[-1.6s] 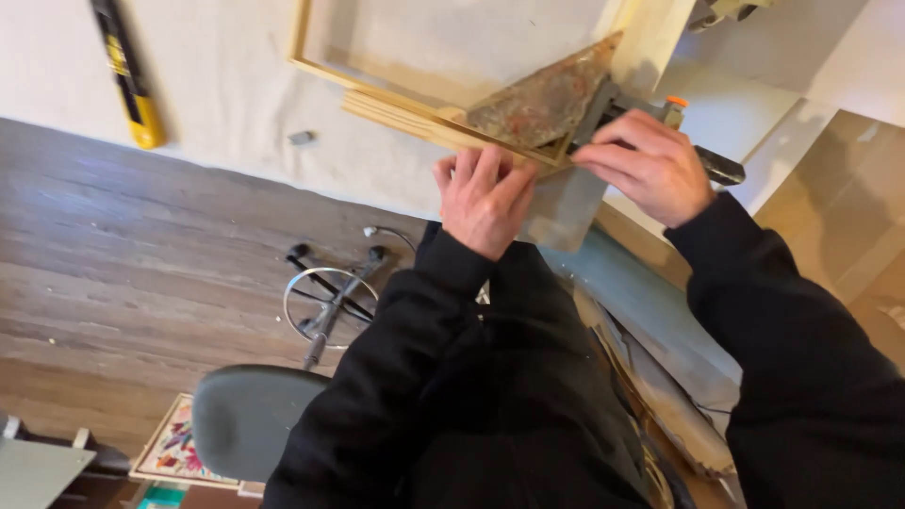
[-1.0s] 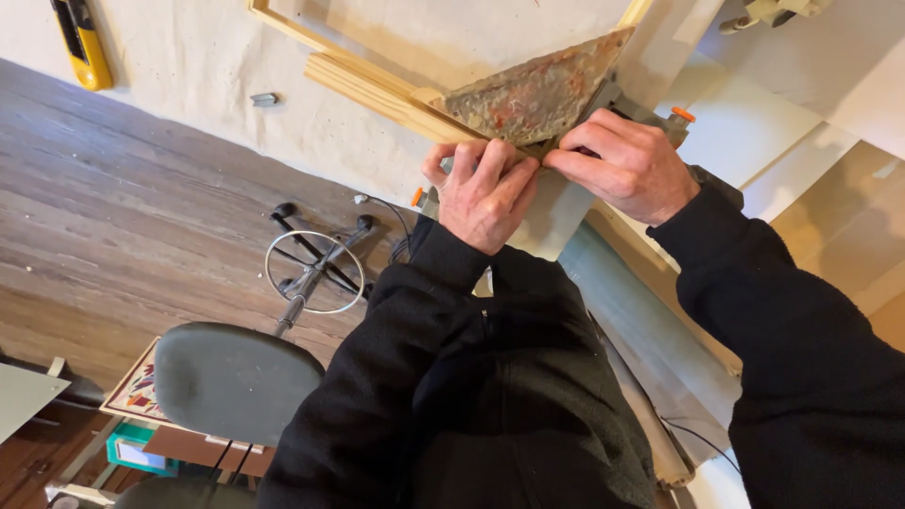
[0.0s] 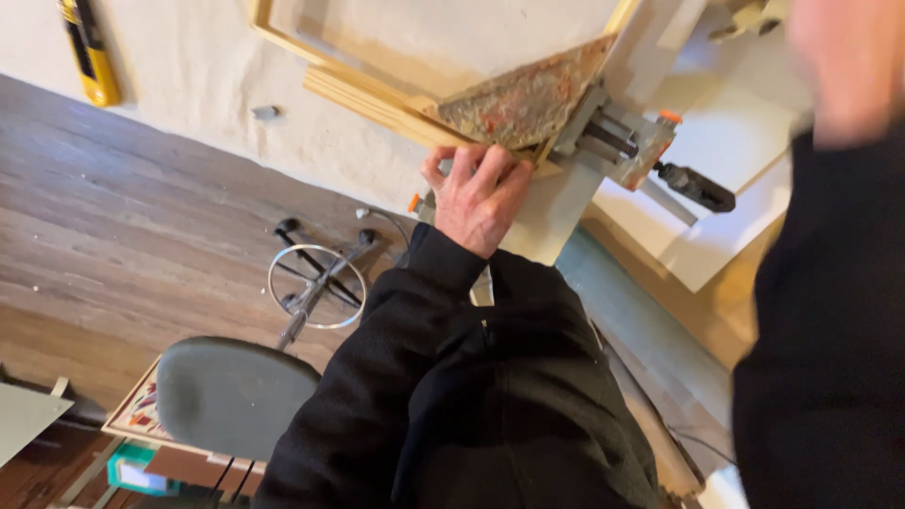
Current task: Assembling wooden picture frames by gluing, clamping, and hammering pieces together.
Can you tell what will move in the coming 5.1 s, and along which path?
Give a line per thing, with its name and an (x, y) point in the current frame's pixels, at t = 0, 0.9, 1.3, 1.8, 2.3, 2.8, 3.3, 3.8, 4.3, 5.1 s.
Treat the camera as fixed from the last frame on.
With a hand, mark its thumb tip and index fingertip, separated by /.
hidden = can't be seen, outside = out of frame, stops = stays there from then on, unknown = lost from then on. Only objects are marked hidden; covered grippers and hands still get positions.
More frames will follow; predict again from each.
wooden-handled hammer: hidden (597, 234) (588, 231) (578, 228) (572, 228) (620, 256) (638, 248) (576, 220) (620, 228) (620, 226)
left hand: (527, 179)/(530, 164) (527, 163)/(528, 155) (526, 162)/(527, 154) (524, 165)/(523, 156) (522, 163)/(522, 156) (521, 161)/(525, 134) (523, 151)/(538, 48) (515, 154)/(538, 48) (518, 151)/(535, 44) (516, 148)/(532, 43)

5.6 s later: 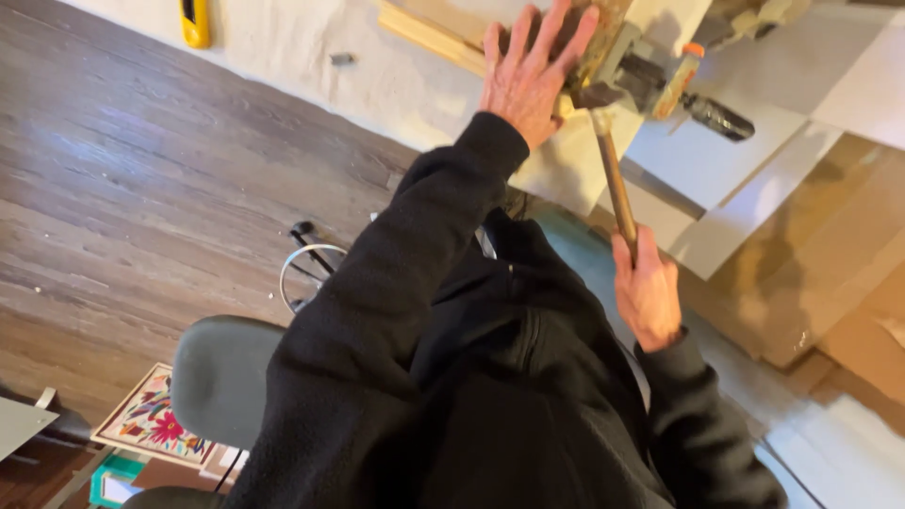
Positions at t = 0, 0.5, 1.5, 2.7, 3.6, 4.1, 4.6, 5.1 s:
wooden-handled hammer: (612, 170) (777, 62) hidden hidden hidden hidden hidden hidden
mottled triangular plate: (594, 28) (594, 28) (594, 28) (594, 28) (594, 28) (581, 26) (591, 20) outside
black clamp screw handle: (718, 117) (718, 117) (697, 120) (733, 118) (727, 112) (722, 117) (725, 118) (723, 135)
black clamp screw handle: hidden hidden (467, 212) (457, 242) (473, 225) stops
left hand: (558, 123)/(591, 13) (559, 127)/(578, 72) (489, 202)/(463, 213) (444, 225)/(476, 243) (527, 180)/(469, 127) (558, 92)/outside (568, 86)/outside (502, 138)/(463, 98)
right hand: (623, 244)/(628, 233) (756, 161)/(774, 146) (673, 141)/(694, 146) (720, 130)/(752, 120) (735, 130)/(766, 85) (746, 108)/(764, 86) (745, 91)/(747, 80) (751, 100)/(716, 129)

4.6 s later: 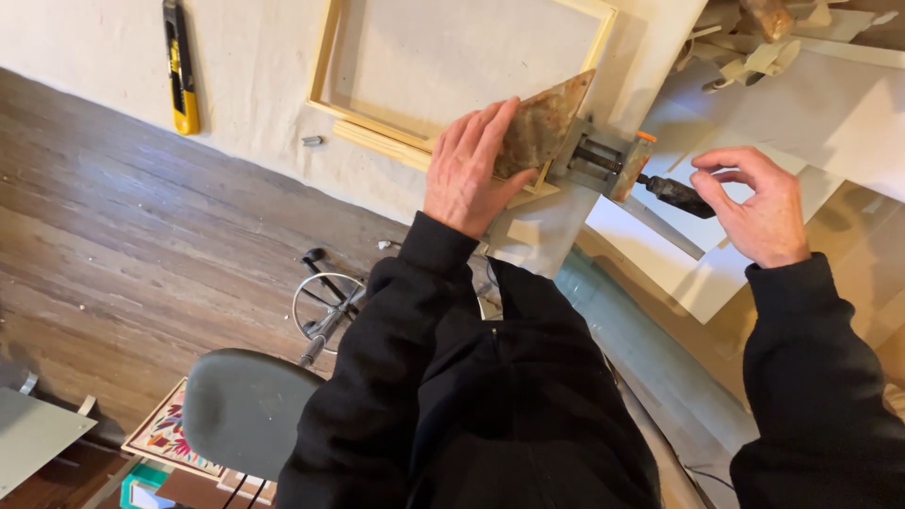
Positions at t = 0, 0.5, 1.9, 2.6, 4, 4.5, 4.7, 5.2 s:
rectangular wooden picture frame: (461, 68) (461, 68) (440, 56) (169, 78) outside (172, 166) outside hidden
mottled triangular plate: (534, 127) (469, 94) stops
left hand: (527, 171)/(508, 93) (466, 220)/(422, 192) (287, 73)/(287, 66) outside outside outside outside unknown
right hand: (697, 175)/(700, 164) (716, 171)/(687, 195) (595, 17)/outside (597, 343)/(575, 338) unknown

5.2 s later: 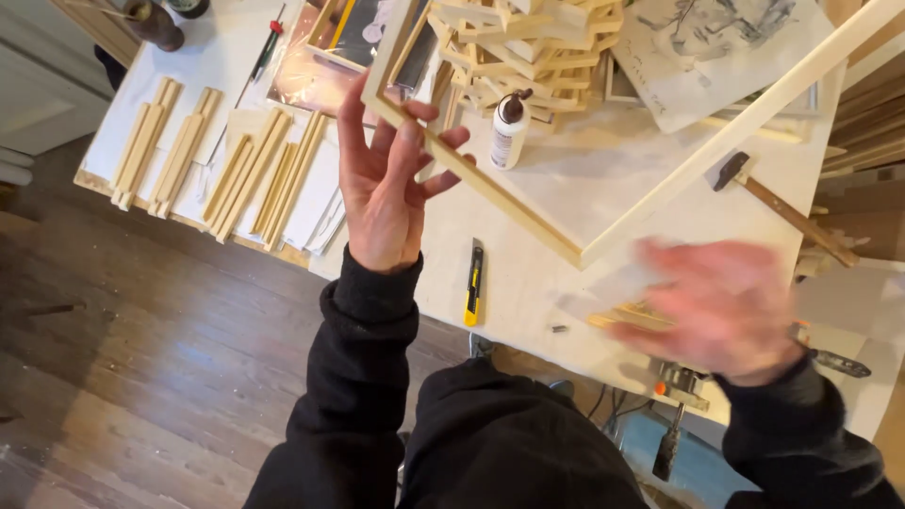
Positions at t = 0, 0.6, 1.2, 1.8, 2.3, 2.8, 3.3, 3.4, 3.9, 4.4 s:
rectangular wooden picture frame: (615, 49) outside outside outside hidden hidden hidden hidden hidden hidden
yellow and black utility knife: (474, 283) (474, 283) (474, 283) (474, 283) (474, 283) (472, 287) (599, 352) (623, 359) (743, 446) (766, 397)
left hand: (406, 131)/(368, 69) (378, 35)/outside outside outside (433, 221)/(429, 211) (484, 301)/(464, 273) (591, 374)/(593, 337) (613, 381)/(618, 345) (736, 458)/(718, 419) (691, 354)/(716, 335)
right hand: (686, 313)/(715, 226) (570, 293)/(593, 245) (586, 293)/(602, 253) (569, 306)/(565, 289) (566, 338)/(574, 354) (572, 389)/(581, 391) (626, 338)/(619, 328) (647, 345)/(639, 343) (726, 432)/(738, 400) (745, 372)/(758, 364)

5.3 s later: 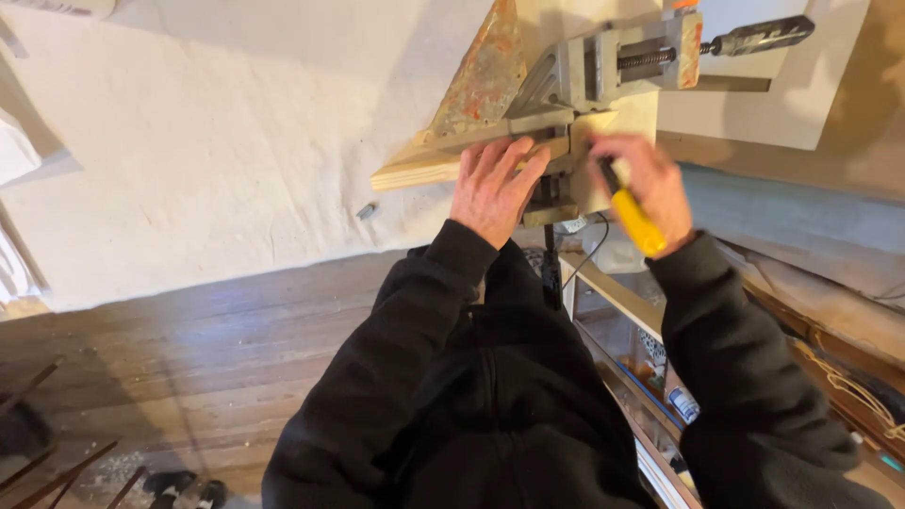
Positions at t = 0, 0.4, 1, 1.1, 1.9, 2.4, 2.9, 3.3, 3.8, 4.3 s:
yellow and black utility knife: (624, 202) (619, 214) (637, 188) (617, 219) (636, 206) (667, 202) (655, 280) (413, 350) (297, 268) (236, 245)
left hand: (530, 176)/(544, 150) (531, 183)/(547, 153) (532, 181)/(544, 154) (525, 185)/(544, 155) (526, 181)/(545, 150) (526, 180)/(537, 148) (544, 274)/(543, 268) (278, 368)/(301, 379) (100, 355)/(116, 358) (26, 264)/outside
right hand: (594, 181)/(591, 157) (600, 176)/(599, 154) (602, 169)/(614, 151) (596, 184)/(596, 161) (591, 186)/(591, 166) (597, 200)/(603, 181) (606, 263)/(609, 235) (404, 331)/(401, 320) (333, 267)/(292, 265) (267, 282)/(246, 267)

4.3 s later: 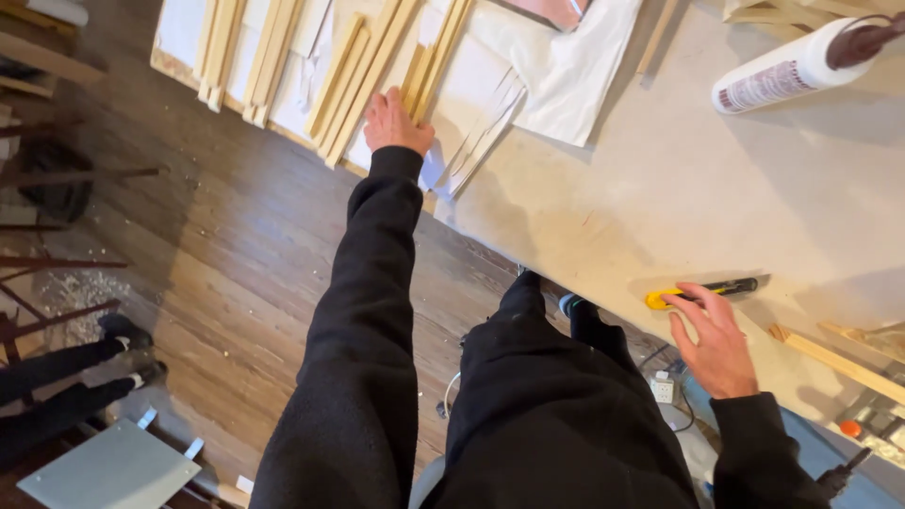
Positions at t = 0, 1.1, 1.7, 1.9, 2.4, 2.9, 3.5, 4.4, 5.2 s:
long wooden frame strip: (445, 49) (642, 214) (659, 206) (675, 233) (583, 205) (486, 183) (502, 240) (547, 240) (675, 287)
long wooden frame strip: (437, 45) (628, 207) (645, 196) (635, 209) stops
short wooden frame strip: (410, 82) (579, 204) (577, 203) (577, 203) (577, 203) (577, 203) (577, 203) (603, 246) (698, 280)
short wooden frame strip: (419, 85) (597, 221) (608, 212) (603, 224) stops
left hand: (422, 127)/(394, 88) (572, 215)/(571, 195) (621, 230)/(630, 211) (626, 249)/(641, 238) (585, 220)/(579, 198) (450, 150)/(457, 129) (500, 228)/(522, 219) (539, 246)/(545, 200) (634, 313)/(667, 224)
right hand: (673, 319)/(666, 297) (675, 310)/(671, 297) (675, 293)/(675, 280) (697, 280)/(709, 251) (614, 267)/(603, 244) (620, 310)/(607, 299) (599, 244)/(602, 237) (599, 263)/(600, 243) (701, 275)/(708, 258)

